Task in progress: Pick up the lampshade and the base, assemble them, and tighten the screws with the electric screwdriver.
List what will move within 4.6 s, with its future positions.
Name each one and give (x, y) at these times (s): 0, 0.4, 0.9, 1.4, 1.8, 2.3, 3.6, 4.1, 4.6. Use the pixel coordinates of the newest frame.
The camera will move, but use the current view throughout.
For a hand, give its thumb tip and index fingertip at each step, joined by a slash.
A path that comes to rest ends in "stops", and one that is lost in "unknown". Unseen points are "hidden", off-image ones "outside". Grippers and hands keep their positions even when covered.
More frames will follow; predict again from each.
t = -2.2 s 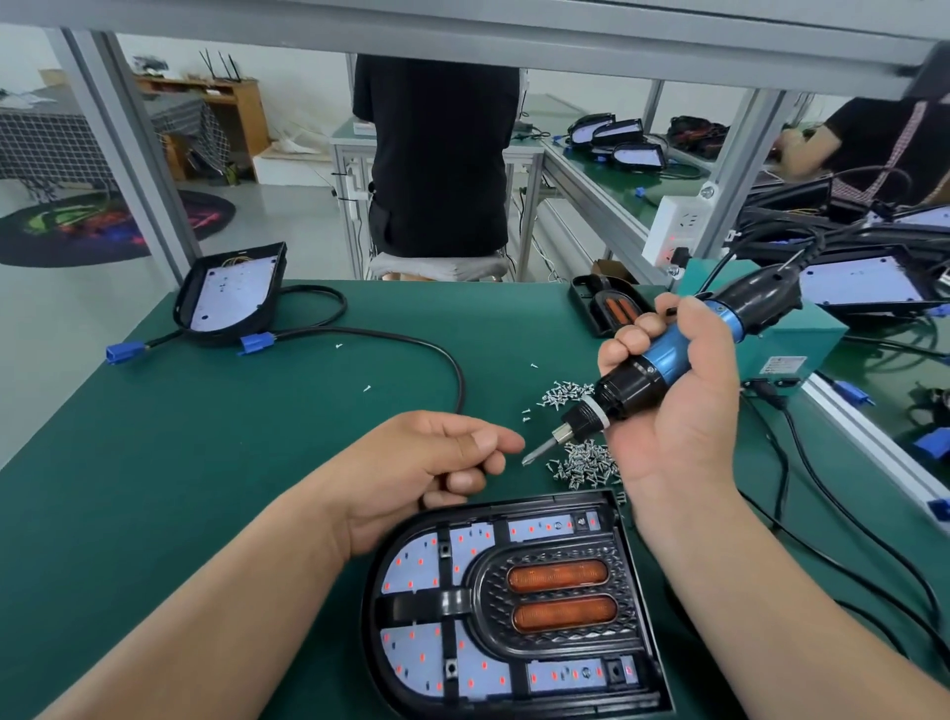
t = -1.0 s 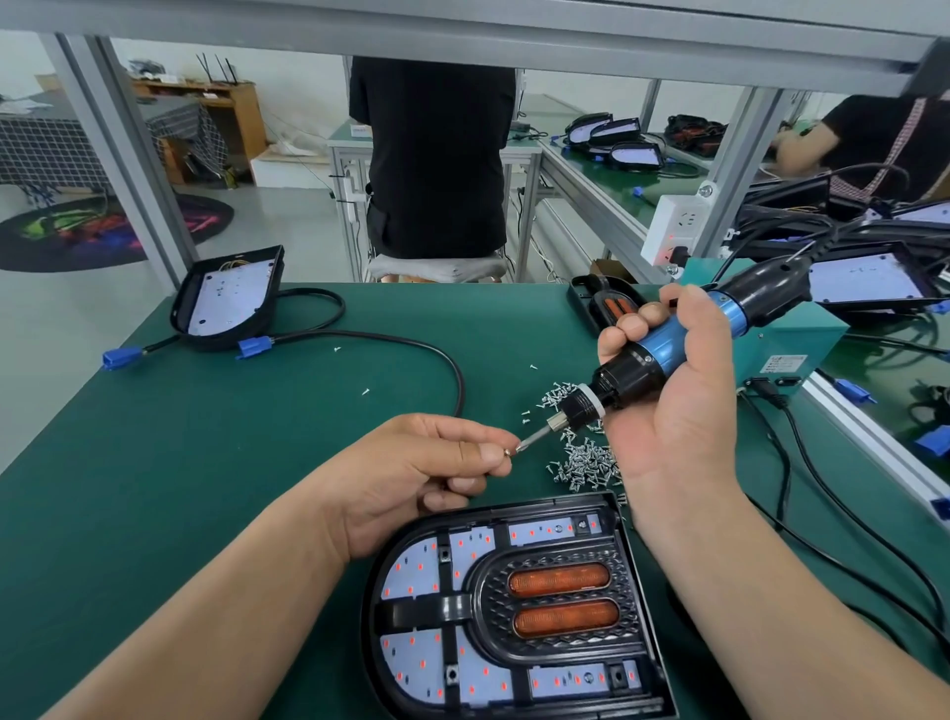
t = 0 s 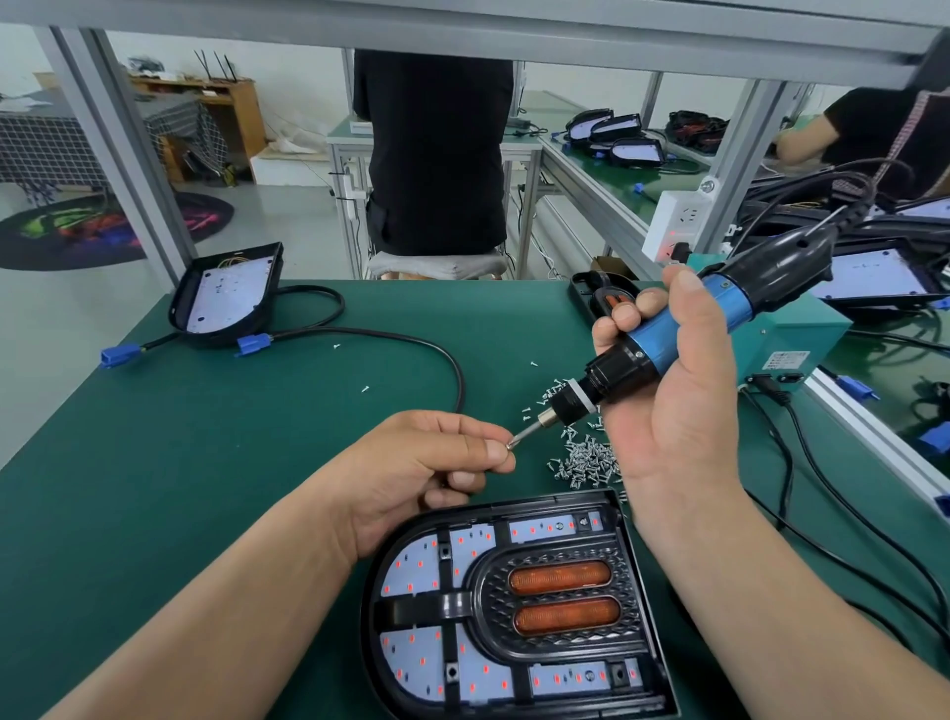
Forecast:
blue and black electric screwdriver: (671, 331) (667, 334) (662, 345) (676, 339) (629, 345) (592, 353) (569, 391) (607, 360) (674, 327)
black lamp assembly with orange-striped shade and cord: (514, 606) (514, 606) (514, 606) (514, 606) (518, 612) (514, 612) (499, 629) (500, 632) (520, 586)
small silver screw: (508, 448) (508, 450) (504, 444) (505, 447) (457, 526) (447, 550) (418, 582) hidden hidden
left hand: (505, 469)/(511, 452) (504, 471)/(512, 454) (503, 466)/(509, 446) (459, 464)/(462, 491) (455, 517)/(462, 526) (459, 511)/(458, 526) (473, 515)/(467, 535) (476, 516)/(443, 539) (429, 433)/(460, 424)
right hand: (666, 280)/(660, 282) (666, 282)/(657, 288) (678, 288)/(652, 308) (690, 278)/(670, 292) (595, 305)/(593, 292) (539, 329)/(545, 304) (513, 392)/(490, 331) (575, 323)/(545, 280) (702, 270)/(675, 278)

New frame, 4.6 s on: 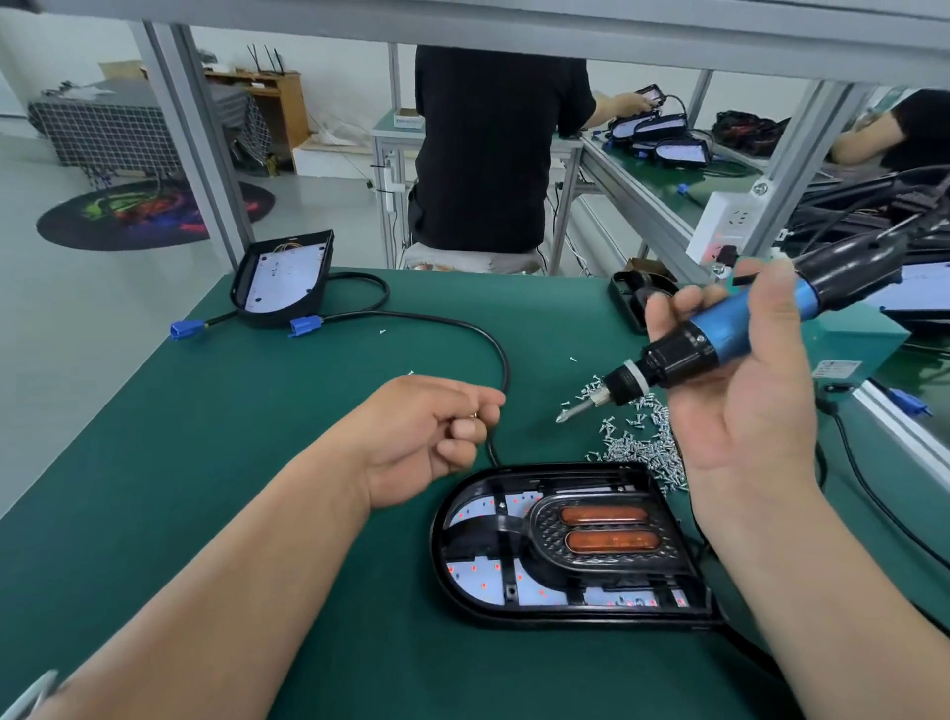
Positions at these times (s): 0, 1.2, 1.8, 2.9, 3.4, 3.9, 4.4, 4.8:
blue and black electric screwdriver: (727, 327) (730, 340) (729, 340) (725, 328) (711, 340) (721, 342) (703, 356) (665, 379)
black lamp assembly with orange-striped shade and cord: (572, 542) (572, 542) (572, 542) (572, 542) (572, 542) (572, 542) (570, 557) (563, 570)
small silver screw: hidden hidden (540, 438) (533, 437) (530, 428) (530, 425) (536, 541) (514, 595)
left hand: (473, 418)/(503, 412) (522, 422)/(528, 418) (532, 441)/(543, 436) (522, 443)/(538, 429) (526, 430)/(534, 418) (509, 409)/(530, 426) (534, 469)/(512, 489) (538, 475)/(515, 493)
right hand: (761, 271)/(730, 278) (732, 286)/(722, 284) (725, 288)/(730, 285) (707, 285)/(724, 261) (729, 281)/(721, 297) (740, 281)/(725, 295) (687, 304)/(669, 290) (625, 362)/(601, 327)

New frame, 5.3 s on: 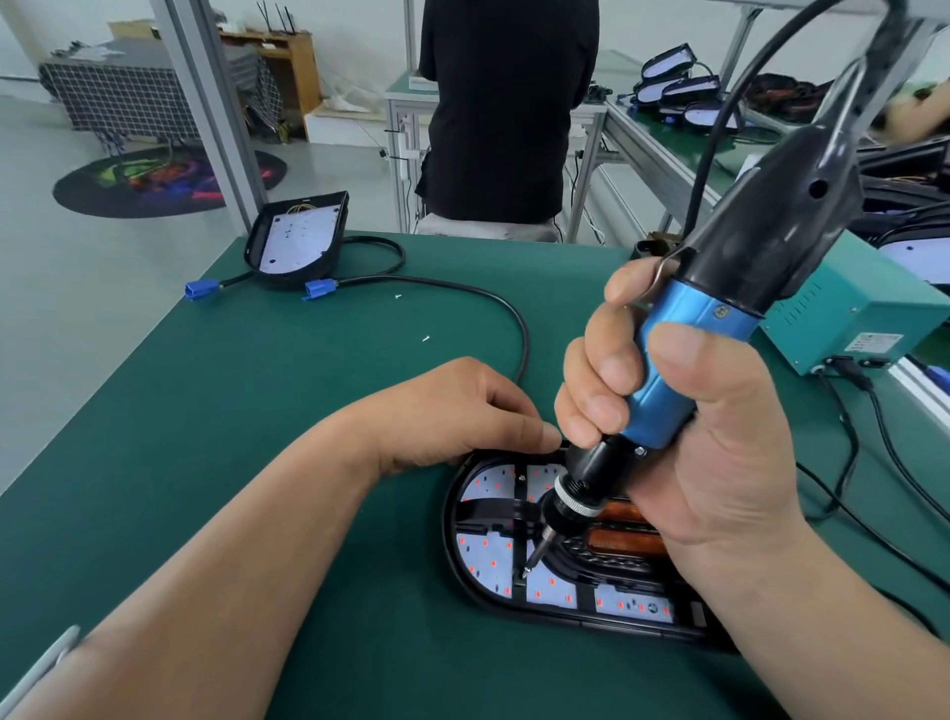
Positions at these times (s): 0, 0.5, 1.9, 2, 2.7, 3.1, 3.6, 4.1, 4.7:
blue and black electric screwdriver: (686, 353) (674, 361) (764, 318) (765, 315) (773, 313) (783, 307) (776, 305) (765, 301) (742, 302)
left hand: (559, 444)/(519, 460) (551, 447)/(515, 459) (534, 371)/(554, 382) (539, 375)/(565, 383) (551, 386)/(557, 389) (556, 402)/(565, 389) (559, 410)/(568, 396) (552, 399)/(550, 382) (557, 410)/(553, 386)
right hand: (624, 353)/(597, 304) (621, 349)/(584, 324) (768, 256)/(758, 251) (768, 256)/(759, 249) (776, 252)/(770, 248) (793, 245)/(787, 245) (788, 241)/(783, 248) (796, 228)/(776, 243) (751, 243)/(740, 261)

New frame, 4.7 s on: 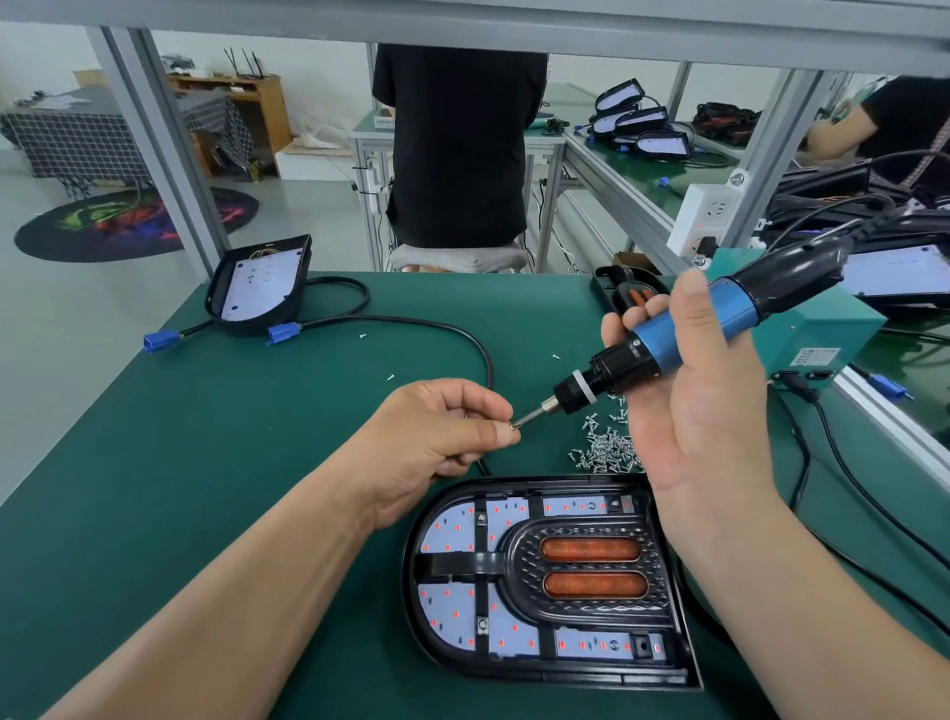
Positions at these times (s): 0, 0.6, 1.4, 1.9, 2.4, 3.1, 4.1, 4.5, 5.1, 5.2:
blue and black electric screwdriver: (678, 333) (682, 343) (770, 367) (799, 371) (801, 365) (802, 388) (817, 349) (790, 386) (758, 411) (758, 410)
black lamp assembly with orange-striped shade and cord: (546, 579) (546, 579) (544, 568) (525, 526) (523, 525) (524, 529) (521, 529) (523, 528) (526, 535) (528, 536)
small silver screw: (514, 428) (518, 431) (599, 497) (610, 537) (628, 557) (632, 574) (632, 585) stops
left hand: (516, 445)/(510, 422) (515, 448)/(519, 430) (533, 485)/(532, 485) (502, 458)/(500, 464) (503, 458)/(501, 463) (510, 453)/(503, 464) (521, 458)/(510, 466) (525, 452)/(513, 462) (523, 433)/(484, 469) (515, 421)/(492, 467)
right hand: (680, 279)/(675, 295) (696, 288)/(674, 305) (757, 311)/(741, 315) (777, 318)/(756, 307) (766, 328)/(743, 309) (768, 352)/(717, 333) (817, 298)/(786, 316) (748, 375)/(761, 388) (716, 417)/(760, 393) (717, 410)/(760, 382)

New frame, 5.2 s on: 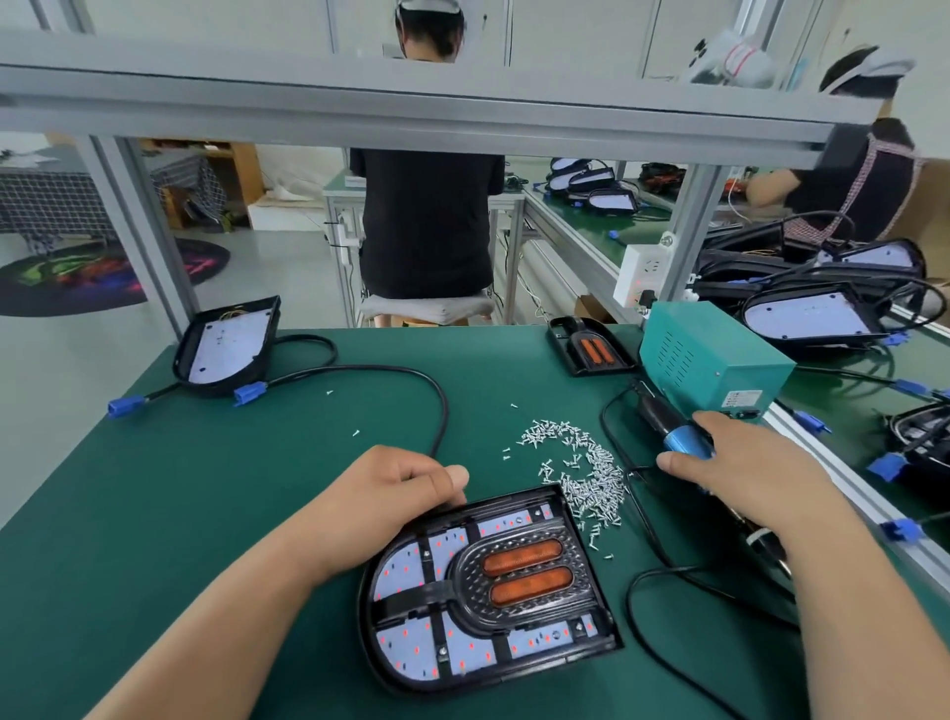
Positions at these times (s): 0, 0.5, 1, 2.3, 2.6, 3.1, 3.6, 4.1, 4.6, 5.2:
black lamp assembly with orange-striped shade and cord: (487, 585) (490, 590) (490, 590) (490, 594) (491, 595) (482, 532) (407, 390) (458, 406) (646, 391) outside
left hand: (468, 474)/(451, 519) (441, 450)/(432, 480) (437, 481)/(408, 494) (450, 425)/(426, 455) (499, 540)/(435, 537) (478, 464)/(431, 513) (358, 348)/(404, 389) (391, 374)/(452, 404) (403, 432)/(422, 450) (392, 425)/(409, 450)
right hand: (659, 451)/(696, 423) (583, 438)/(577, 416) (459, 404)/(463, 404) (526, 444)/(509, 432) (552, 480)/(531, 486) (551, 451)/(527, 401) (524, 405)/(493, 366) (517, 433)/(492, 385) (728, 415)/(697, 358) outside

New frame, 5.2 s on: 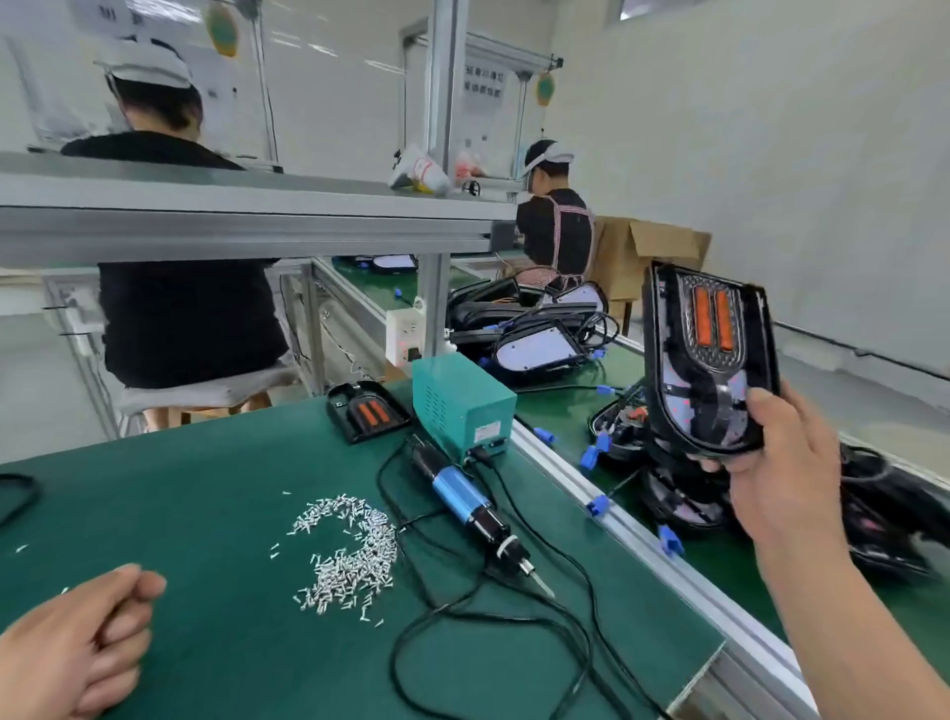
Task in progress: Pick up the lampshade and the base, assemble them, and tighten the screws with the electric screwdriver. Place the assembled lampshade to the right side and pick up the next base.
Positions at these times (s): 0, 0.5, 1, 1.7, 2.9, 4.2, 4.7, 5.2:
black lamp assembly with orange-striped shade and cord: (710, 359) (781, 393) (763, 394) (755, 388) hidden hidden hidden hidden
black lamp base with white LED board: outside outside outside outside outside outside outside (67, 632)
left hand: (127, 562)/(154, 586) (136, 562)/(161, 586) (134, 560)/(164, 586) (142, 565)/(166, 591) (91, 598)/(102, 581) outside outside (48, 598)/(33, 658)
right hand: (749, 397)/(734, 377) (815, 417)/(794, 411) (783, 403)/(785, 405) (798, 434)/(828, 419) (123, 504)/(135, 518) outside (52, 608)/(25, 599) outside/(64, 692)

